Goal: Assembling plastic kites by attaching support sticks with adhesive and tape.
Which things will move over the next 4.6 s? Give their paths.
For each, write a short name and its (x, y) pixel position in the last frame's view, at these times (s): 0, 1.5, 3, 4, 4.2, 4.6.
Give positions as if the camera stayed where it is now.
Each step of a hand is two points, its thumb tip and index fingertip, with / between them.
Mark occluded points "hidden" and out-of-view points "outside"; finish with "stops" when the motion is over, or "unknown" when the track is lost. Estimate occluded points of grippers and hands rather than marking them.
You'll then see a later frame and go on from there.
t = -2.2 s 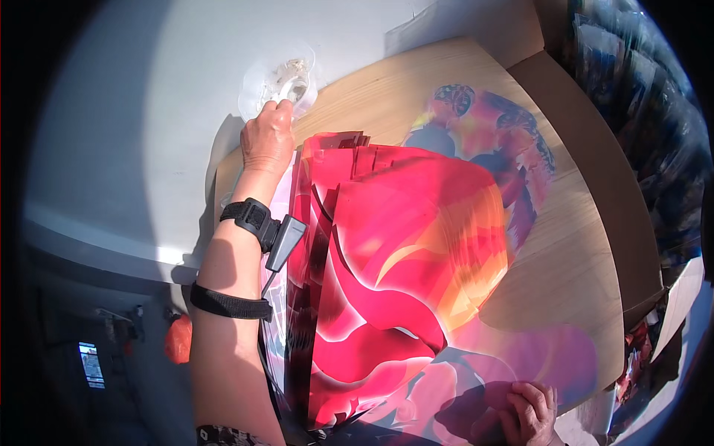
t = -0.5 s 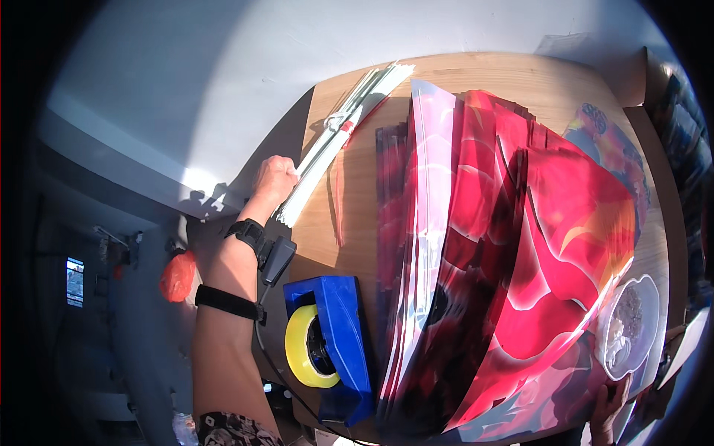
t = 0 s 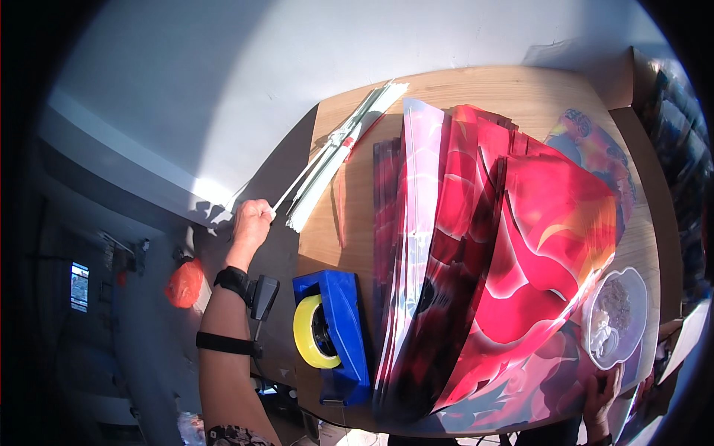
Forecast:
small bunch of thin white sticks: (307, 171) (506, 357) (580, 368) stops
handful of small clear plastic connectors: hidden hidden hidden (621, 389) (609, 402) (606, 400)
left hand: (269, 216)/(267, 217) (437, 427)/(437, 427) (613, 340)/(615, 338) (623, 380)/(624, 378) (613, 348)/(616, 342) (605, 337)/(606, 332)
right hand: (593, 379)/(603, 371) (591, 391)/(599, 384) (614, 391)/(609, 390) (628, 386)/(618, 389) (622, 386)/(613, 389) (614, 387)/(609, 391)

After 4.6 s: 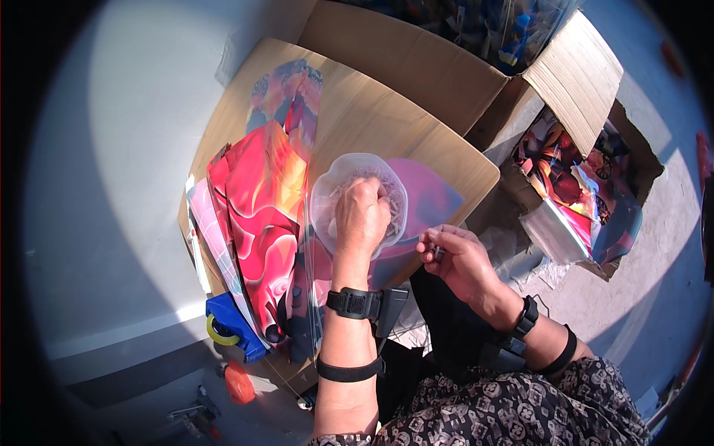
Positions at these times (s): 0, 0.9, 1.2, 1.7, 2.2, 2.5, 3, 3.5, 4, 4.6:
left hand: (379, 200)/(377, 195) (379, 190)/(375, 190) (369, 191)/(367, 190) (404, 222)/(403, 215) (374, 196)/(371, 194) (367, 197)/(364, 197) (367, 201)/(360, 200) (367, 200)/(364, 198) (376, 209)/(374, 205) (376, 187)/(373, 182)
right hand: (433, 230)/(426, 239) (432, 234)/(425, 242) (433, 232)/(427, 240) (438, 218)/(419, 230) (434, 231)/(425, 238) (437, 226)/(424, 236) (438, 220)/(418, 232) (436, 222)/(419, 232) (436, 212)/(414, 222) (443, 214)/(421, 226)

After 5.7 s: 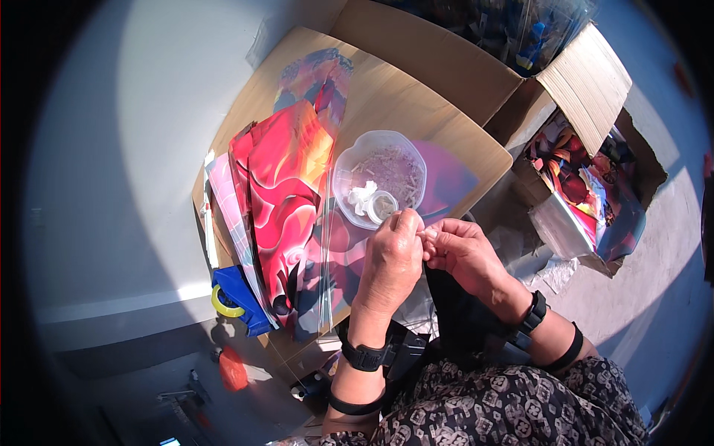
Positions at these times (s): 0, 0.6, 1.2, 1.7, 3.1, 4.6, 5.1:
small bunch of thin white sticks: (328, 234) (328, 234) (323, 246) (386, 348) (390, 339) (377, 341) (378, 340)
handful of small clear plastic connectors: (430, 239) (415, 288) (419, 296) (421, 225) (406, 316) (407, 296) (401, 301)
left hand: (414, 233)/(415, 228) (329, 280)/(317, 278) (317, 288)/(312, 287) (362, 384)/(365, 383) (395, 359)/(396, 361) (381, 361)/(381, 366) (381, 360)/(383, 365)
right hand: (435, 227)/(427, 237) (412, 277)/(412, 282) (415, 286)/(417, 290) (420, 214)/(425, 227) (403, 314)/(409, 317) (409, 285)/(410, 289) (406, 295)/(405, 297)

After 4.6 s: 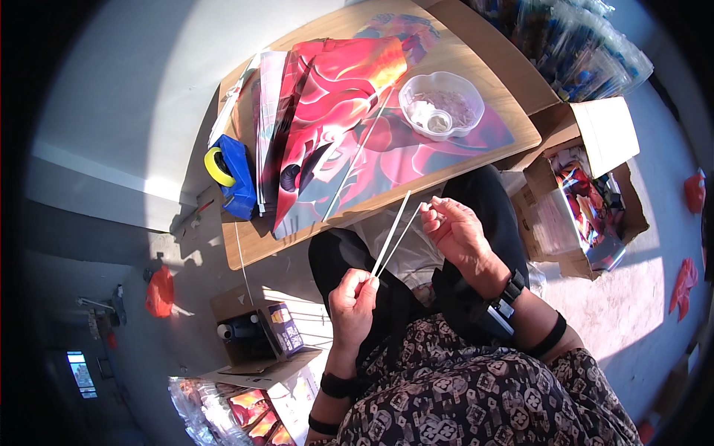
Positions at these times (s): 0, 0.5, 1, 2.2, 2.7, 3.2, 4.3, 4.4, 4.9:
handful of small clear plastic connectors: (431, 211) (426, 210) (427, 209) (418, 222) (419, 223) (429, 207) stops
right hand: (437, 199)/(436, 204) (434, 204)/(431, 208) (432, 207)/(430, 208) (412, 226)/(419, 227) (428, 219)/(419, 216) (436, 202)/(426, 200) (433, 207)/(430, 208) (433, 206)/(432, 209) (439, 206)/(429, 200)

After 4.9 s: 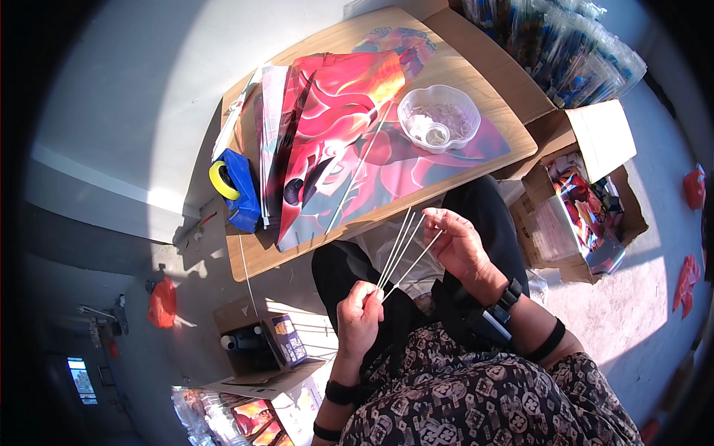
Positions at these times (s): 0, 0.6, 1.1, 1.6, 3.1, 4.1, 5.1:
handful of small clear plastic connectors: (431, 217) (431, 222) (428, 222) (429, 223) (418, 235) (419, 234) (427, 229)
right hand: (438, 217)/(428, 211) (438, 218)/(427, 216) (435, 220)/(423, 218) (436, 220)/(425, 219) (425, 233)/(419, 230) (415, 233)/(416, 235) (431, 227)/(425, 225)

